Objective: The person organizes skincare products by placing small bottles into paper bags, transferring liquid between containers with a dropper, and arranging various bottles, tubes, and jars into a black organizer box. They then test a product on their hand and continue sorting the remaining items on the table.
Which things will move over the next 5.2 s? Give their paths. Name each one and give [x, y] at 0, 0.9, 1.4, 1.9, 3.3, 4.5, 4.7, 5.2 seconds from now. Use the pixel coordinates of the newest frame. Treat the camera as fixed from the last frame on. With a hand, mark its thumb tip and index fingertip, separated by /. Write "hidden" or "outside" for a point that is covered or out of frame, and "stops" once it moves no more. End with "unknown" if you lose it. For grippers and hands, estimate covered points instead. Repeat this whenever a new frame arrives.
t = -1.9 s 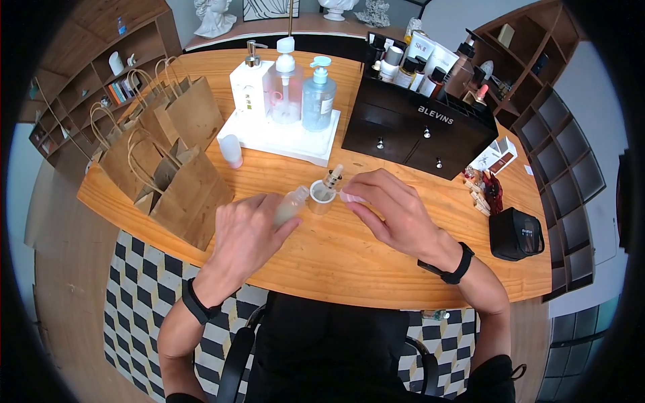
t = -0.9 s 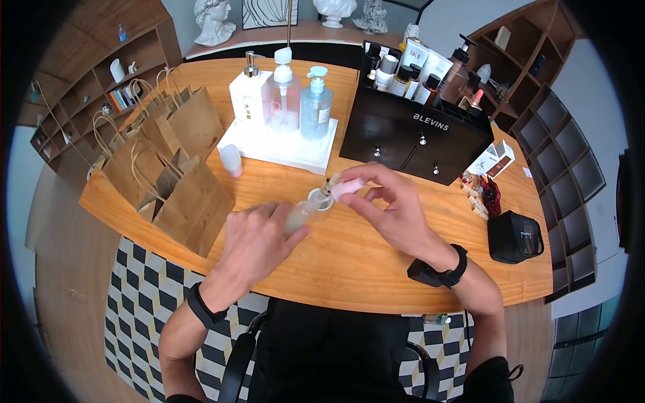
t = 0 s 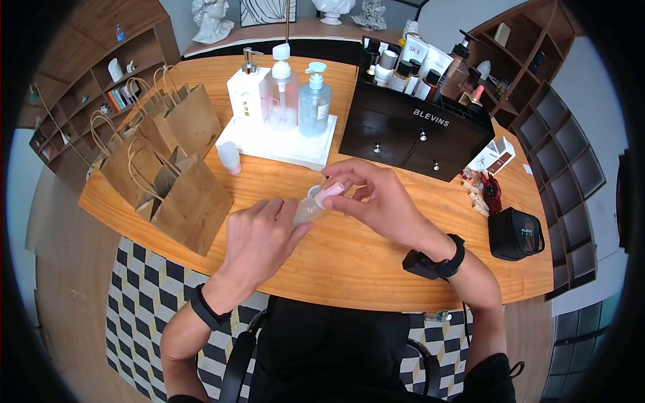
small frosted plastic bottle: [306, 209] [295, 207] [292, 208] [292, 210] [299, 239] [295, 245] [289, 249] [257, 253]
pink pump cap: [330, 193] [377, 164] [352, 195] [350, 198] [322, 230] [311, 242] [305, 245] [286, 239]
left hand: [305, 229]/[292, 208] [297, 223]/[283, 205] [294, 225]/[280, 208] [295, 225]/[280, 208] [304, 254]/[290, 230] [297, 261]/[286, 237] [290, 265]/[279, 242] [270, 272]/[252, 237]
right hand: [327, 201]/[323, 174] [371, 171]/[371, 150] [350, 204]/[350, 190] [352, 207]/[350, 192] [328, 241]/[309, 210] [316, 256]/[300, 222] [315, 248]/[295, 229] [294, 250]/[283, 236]

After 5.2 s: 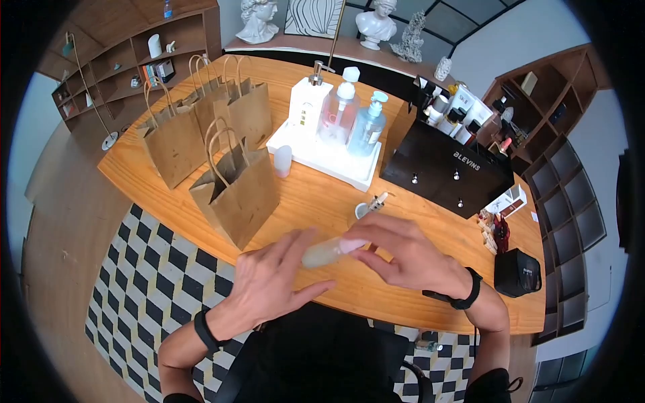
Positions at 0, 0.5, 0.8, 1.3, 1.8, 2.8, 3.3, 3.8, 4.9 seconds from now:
small frosted plastic bottle: [321, 254] [299, 140] [261, 147] [256, 220] hidden hidden hidden hidden hidden
pink pump cap: [351, 245] [344, 130] [301, 126] [264, 208] hidden hidden hidden hidden hidden
brown paper bag: [240, 199] [247, 195] [250, 200] [258, 221] [264, 222] [279, 227] [273, 232] [200, 166] [203, 158]
left hand: [321, 274]/[312, 239] [232, 219]/[217, 190] [229, 220]/[217, 213] [259, 253]/[239, 250] [262, 255]/[241, 256] [266, 242]/[243, 231] [254, 245]/[235, 243] [182, 169]/[169, 176] [286, 156]/[280, 136]
right hand: [356, 256]/[349, 242] [340, 141]/[338, 120] [299, 134]/[295, 116] [270, 217]/[268, 209] [271, 211]/[275, 199] [335, 218]/[326, 194] [306, 224]/[309, 198] [377, 249]/[371, 239] [435, 197]/[431, 196]

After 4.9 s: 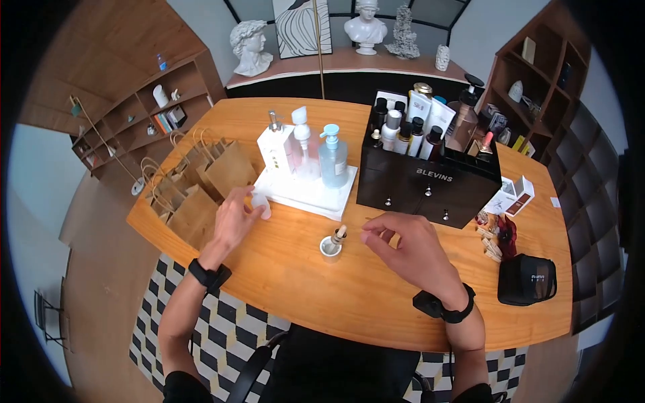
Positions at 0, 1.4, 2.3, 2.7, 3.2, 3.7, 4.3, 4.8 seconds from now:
frosted squeeze bottle with pink cap: [260, 206] [287, 181] stops
small cup with dropper: [331, 248] [331, 248] [331, 248] [331, 248] [330, 249] [326, 215] [324, 192] [323, 194]
left hand: [258, 204]/[251, 188] [404, 352]/[425, 337] [394, 338]/[401, 324] [395, 337]/[399, 324] [390, 336]/[406, 322] [389, 344]/[408, 324] [388, 344]/[385, 336] [390, 343]/[382, 334]
right hand: [366, 235]/[367, 232] [339, 262]/[343, 205] [339, 248]/[332, 226] [336, 263]/[325, 222] [335, 261]/[322, 218] [324, 227]/[322, 187] [319, 198]/[325, 171] [331, 202]/[337, 183]

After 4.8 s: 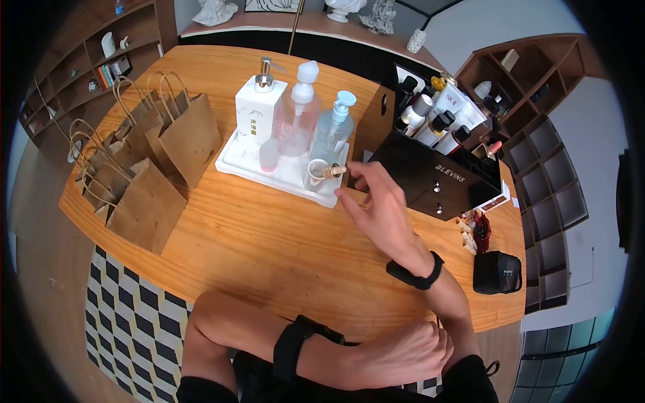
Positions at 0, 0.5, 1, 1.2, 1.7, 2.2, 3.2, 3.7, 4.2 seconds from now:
left hand: [421, 350]/[414, 344] [411, 368]/[412, 357] [399, 369]/[417, 352] [403, 354]/[426, 339] [430, 324]/[457, 311] [442, 307]/[463, 285] [372, 267]/[401, 228] [358, 298]/[384, 273] [350, 311]/[381, 287]
right hand: [340, 192]/[351, 169] [409, 231]/[427, 242] [428, 219]/[453, 243] [430, 225]/[452, 242] [415, 258]/[411, 250] [426, 265]/[406, 234] [427, 192]/[377, 208] [427, 238]/[382, 250] [385, 278]/[377, 277]

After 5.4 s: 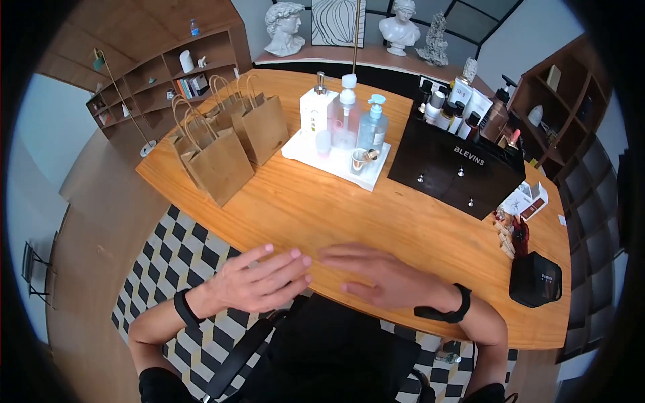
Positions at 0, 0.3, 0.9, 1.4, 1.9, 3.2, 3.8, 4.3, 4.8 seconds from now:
amber bottle with black cap: [445, 117] [445, 117] [445, 117] [445, 117] [445, 117] [445, 117] [445, 117] [445, 117] [451, 104]
left hand: [290, 282]/[303, 276] [306, 290]/[319, 236] [368, 310]/[396, 234] [256, 260]/[275, 229] [210, 213]/[201, 189] [382, 235]/[398, 200] [431, 218]/[459, 180] [436, 346]/[438, 322] [469, 317]/[455, 297]
right hand: [342, 289]/[320, 261] [351, 292]/[342, 239] [344, 310]/[343, 289] [400, 246]/[402, 223] [399, 259]/[399, 233] [426, 254]/[433, 240] [445, 241]/[451, 228] [464, 158]/[468, 150] [444, 110]/[444, 102]

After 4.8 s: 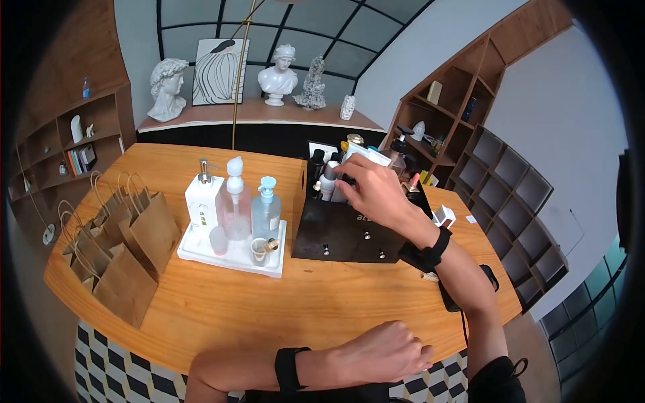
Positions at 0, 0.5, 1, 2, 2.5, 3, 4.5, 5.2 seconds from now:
amber bottle with black cap: [351, 178] [360, 165] [306, 267] [302, 253] stops
small dark dropper bottle with gold collar: [316, 189] [316, 189] [316, 189] [317, 188] [320, 264] [313, 261] stops
white bottle with silver cap: [329, 180] [329, 180] [329, 180] [329, 180] [329, 180] [329, 180] [344, 267] [335, 261]
left hand: [427, 364]/[406, 354] [419, 360]/[407, 357] [419, 358]/[408, 354] [416, 355]/[405, 353] stops
right hand: [343, 184]/[342, 175] [372, 165]/[372, 145] [310, 263]/[305, 253] [318, 191]/[316, 185] [328, 260]/[321, 248] [322, 257]/[316, 238] [354, 266]/[346, 252] [373, 215]/[371, 207]

